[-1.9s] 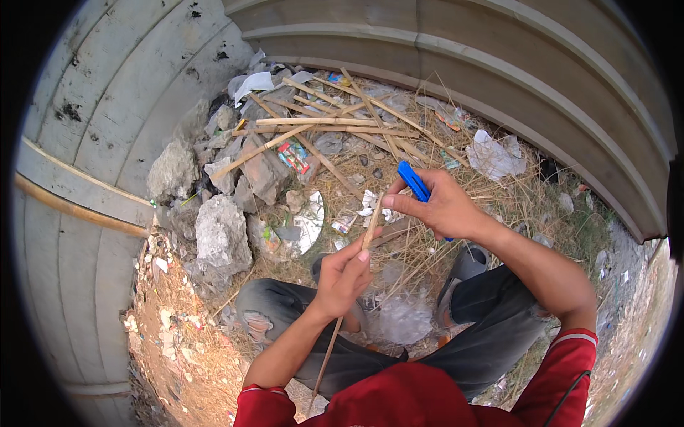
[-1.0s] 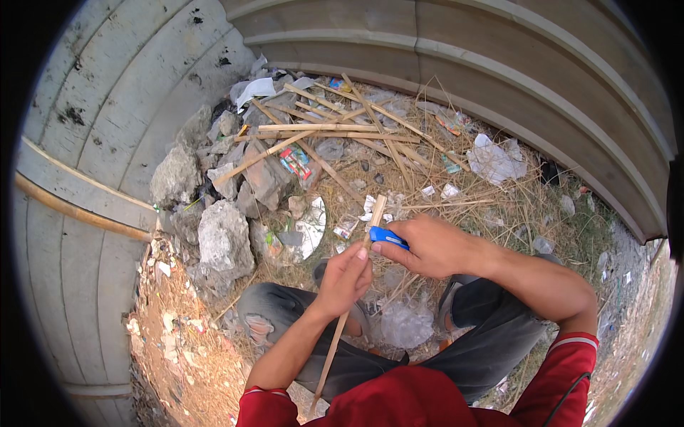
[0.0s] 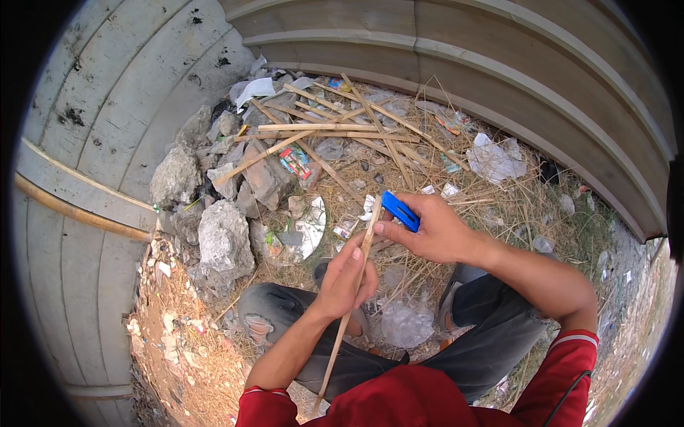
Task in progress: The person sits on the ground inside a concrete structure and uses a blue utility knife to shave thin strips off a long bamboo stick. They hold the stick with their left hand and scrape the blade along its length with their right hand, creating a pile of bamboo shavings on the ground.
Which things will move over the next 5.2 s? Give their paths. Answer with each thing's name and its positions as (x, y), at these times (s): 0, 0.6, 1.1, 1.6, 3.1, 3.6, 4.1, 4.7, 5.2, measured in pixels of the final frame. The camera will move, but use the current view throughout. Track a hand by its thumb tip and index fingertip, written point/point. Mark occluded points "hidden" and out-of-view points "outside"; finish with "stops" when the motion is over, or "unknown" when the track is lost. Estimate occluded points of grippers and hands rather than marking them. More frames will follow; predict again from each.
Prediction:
long bamboo stick: (353, 294) (343, 294) (352, 303) (336, 296) (345, 298) stops
blue utility knife: (402, 212) (386, 220) (443, 112) (398, 200) (381, 248) (376, 246) (374, 245) (391, 271) (380, 250)
left hand: (358, 249)/(377, 231) (350, 240)/(365, 220) (359, 259)/(381, 240) (339, 239)/(359, 219) (364, 255)/(356, 219) (364, 252)/(355, 219) (366, 251)/(357, 219) (361, 257)/(358, 229) (359, 244)/(357, 223)
right hand: (382, 226)/(394, 225) (379, 225)/(402, 217) (429, 122)/(446, 139) (386, 211)/(399, 201) (375, 259)/(385, 248) (371, 258)/(372, 257) (371, 259)/(372, 256) (369, 268)/(369, 266) (365, 256)/(369, 253)

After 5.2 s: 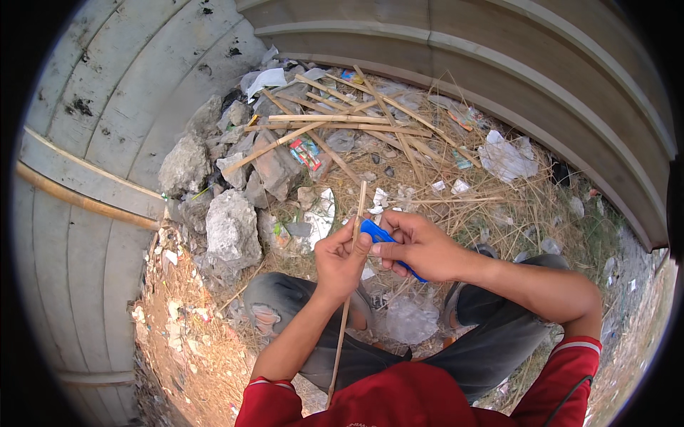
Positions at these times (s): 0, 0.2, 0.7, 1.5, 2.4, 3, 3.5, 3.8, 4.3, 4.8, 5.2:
blue utility knife: (389, 246) (400, 256) (407, 256) (420, 202) (397, 241) (435, 149) (407, 202) (412, 196) (391, 241) (459, 125) (404, 207)
left hand: (368, 238)/(367, 216) (373, 244)/(368, 214) (379, 249)/(374, 216) (375, 247)/(371, 218) (370, 247)/(376, 220) (382, 255)/(381, 233) (378, 250)/(379, 225) (376, 249)/(383, 224) (374, 247)/(385, 226) (379, 260)/(391, 241) (374, 248)/(381, 224)
right hand: (374, 251)/(378, 247) (381, 257)/(381, 256) (385, 257)/(385, 258) (398, 217)/(405, 202) (385, 251)/(400, 234) (428, 159)/(441, 157) (381, 218)/(397, 224) (381, 211)/(397, 221) (399, 250)/(407, 249) (443, 143)/(455, 149) (383, 225)/(397, 224)

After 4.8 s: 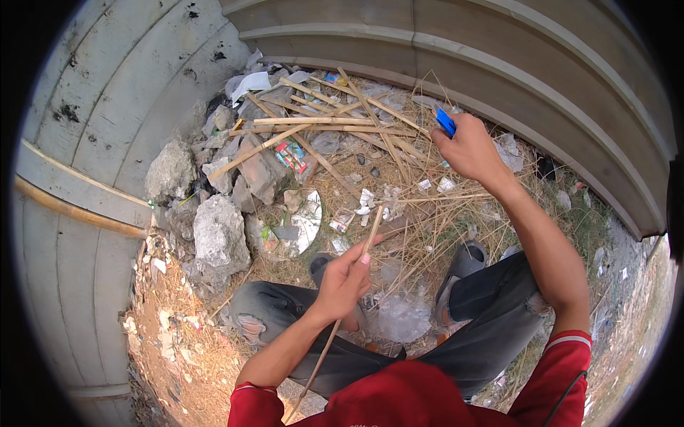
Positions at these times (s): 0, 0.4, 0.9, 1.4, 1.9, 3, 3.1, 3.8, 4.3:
long bamboo stick: (344, 304) (343, 299) (343, 297) (347, 299) (361, 274) (382, 218) (384, 214) (367, 204) (364, 220)
blue utility knife: (446, 123) (393, 205) (379, 239) (432, 155) (419, 165) (422, 179) (424, 173) (381, 222) (379, 211)
left hand: (370, 259)/(381, 239) (365, 246)/(370, 223) (368, 247)/(369, 223) (369, 258)/(378, 236) (370, 257)/(376, 231) (368, 254)/(383, 236) (368, 254)/(381, 231) (364, 245)/(363, 217) (365, 247)/(365, 224)
right hand: (430, 140)/(442, 147) (373, 223)/(386, 222) (391, 245)/(402, 242) (413, 163)/(425, 171) (389, 171)/(402, 190) (394, 184)/(400, 189) (396, 178)/(399, 184) (390, 227)/(405, 228) (392, 215)/(404, 213)

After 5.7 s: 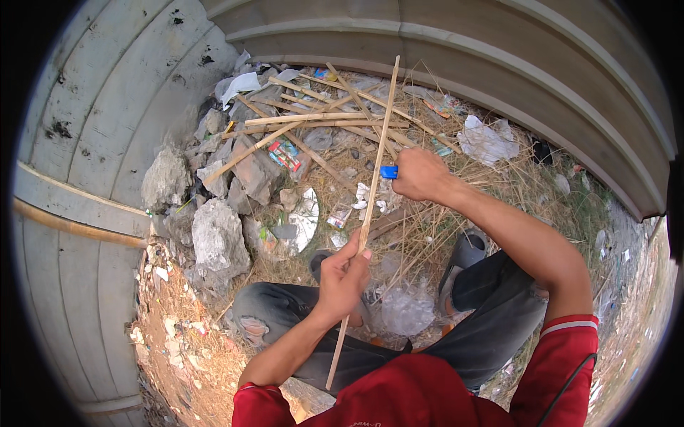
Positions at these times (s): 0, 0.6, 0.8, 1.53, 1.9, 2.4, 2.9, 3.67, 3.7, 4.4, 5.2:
long bamboo stick: (368, 219) (401, 207) (397, 199) (387, 190) (392, 208) (391, 207) (376, 203) (405, 223) (415, 223) (419, 195) (371, 201)
blue utility knife: (389, 172) (490, 94) (479, 106) (423, 157) (410, 145) (425, 130) (398, 171) (471, 96) (487, 89) (480, 105) (380, 227)
left hand: (370, 253)/(367, 228) (377, 280)/(381, 253) (379, 272)/(378, 243) (374, 267)/(373, 237) (378, 273)/(374, 245) (375, 272)/(370, 246) (371, 260)/(366, 234) (377, 299)/(381, 272) (378, 306)/(382, 279) (374, 286)/(390, 262) (361, 260)/(371, 235)
right hand: (402, 184)/(411, 181) (478, 104)/(485, 116) (454, 84)/(453, 103) (406, 174)/(422, 176) (422, 157)/(432, 158) (429, 150)/(442, 154) (415, 176)/(423, 172) (478, 103)/(484, 107) (488, 99)/(494, 105) (452, 81)/(444, 96) (397, 233)/(405, 228)

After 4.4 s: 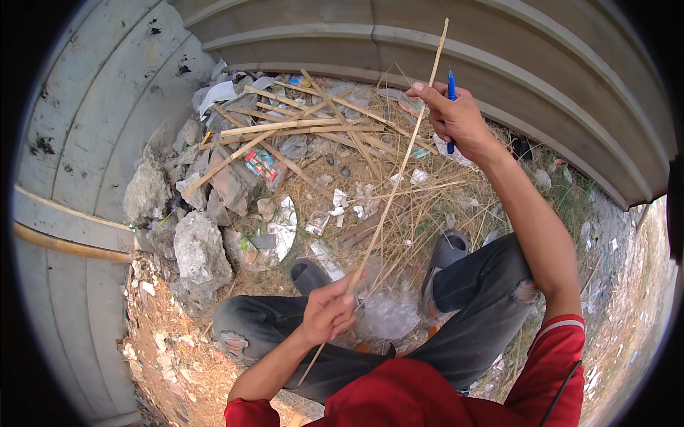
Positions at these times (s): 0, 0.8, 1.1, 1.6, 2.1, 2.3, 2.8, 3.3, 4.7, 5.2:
long bamboo stick: (389, 203) (341, 211) (367, 218) (351, 212) (380, 228) (390, 235) (377, 238) (377, 245) (340, 222) (327, 219)
blue utility knife: (451, 107) (352, 236) (396, 124) (364, 217) (421, 119) (445, 98) (446, 101) (449, 103) (390, 179) (352, 240)
left hand: (349, 296)/(364, 271) (334, 270)/(344, 244) (350, 290)/(360, 265) (340, 279)/(346, 252) (358, 295)/(368, 270) (367, 302)/(375, 276) (348, 298)/(367, 280) (349, 297)/(367, 280) (343, 274)/(339, 247) (331, 268)/(326, 240)
right hand: (420, 83)/(413, 99) (370, 241)/(378, 236) (405, 142)/(414, 144) (379, 223)/(387, 219) (431, 129)/(436, 128) (451, 112)/(456, 112) (451, 110)/(452, 106) (441, 113)/(439, 95) (390, 196)/(399, 180) (348, 250)/(360, 238)

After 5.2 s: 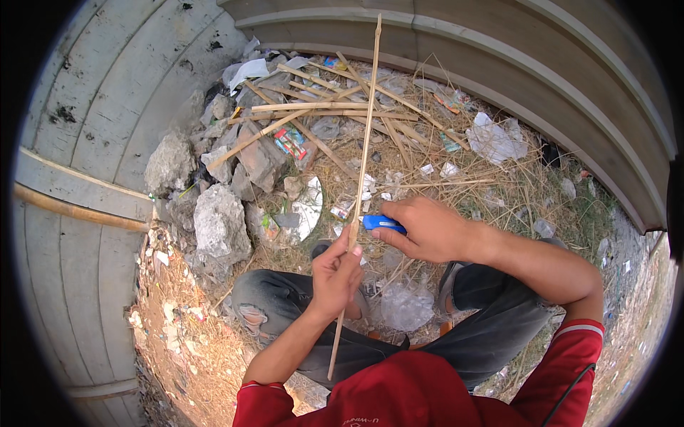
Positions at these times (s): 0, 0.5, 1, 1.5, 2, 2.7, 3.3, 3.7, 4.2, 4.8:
long bamboo stick: (359, 201) (373, 206) (405, 217) (377, 199) (368, 203) (401, 224) (402, 223) (411, 236) (412, 225) (383, 238)
blue utility knife: (384, 224) (404, 161) (479, 91) (379, 236) (386, 207) (481, 94) (491, 88) (505, 94) (523, 97) (440, 150)
left hand: (359, 250)/(356, 223) (365, 265)/(365, 236) (376, 285)/(377, 258) (366, 263)/(362, 237) (363, 261)/(358, 234) (375, 284)/(376, 257) (372, 287)/(378, 260) (376, 291)/(385, 267) (378, 292)/(384, 266) (384, 253)/(387, 216)
right hand: (380, 234)/(392, 223) (397, 175)/(409, 171) (469, 93)/(478, 102) (381, 240)/(392, 225) (387, 212)/(400, 199) (473, 93)/(485, 102) (479, 88)/(482, 74) (492, 100)/(493, 99) (503, 78)/(506, 83) (403, 137)/(406, 135)

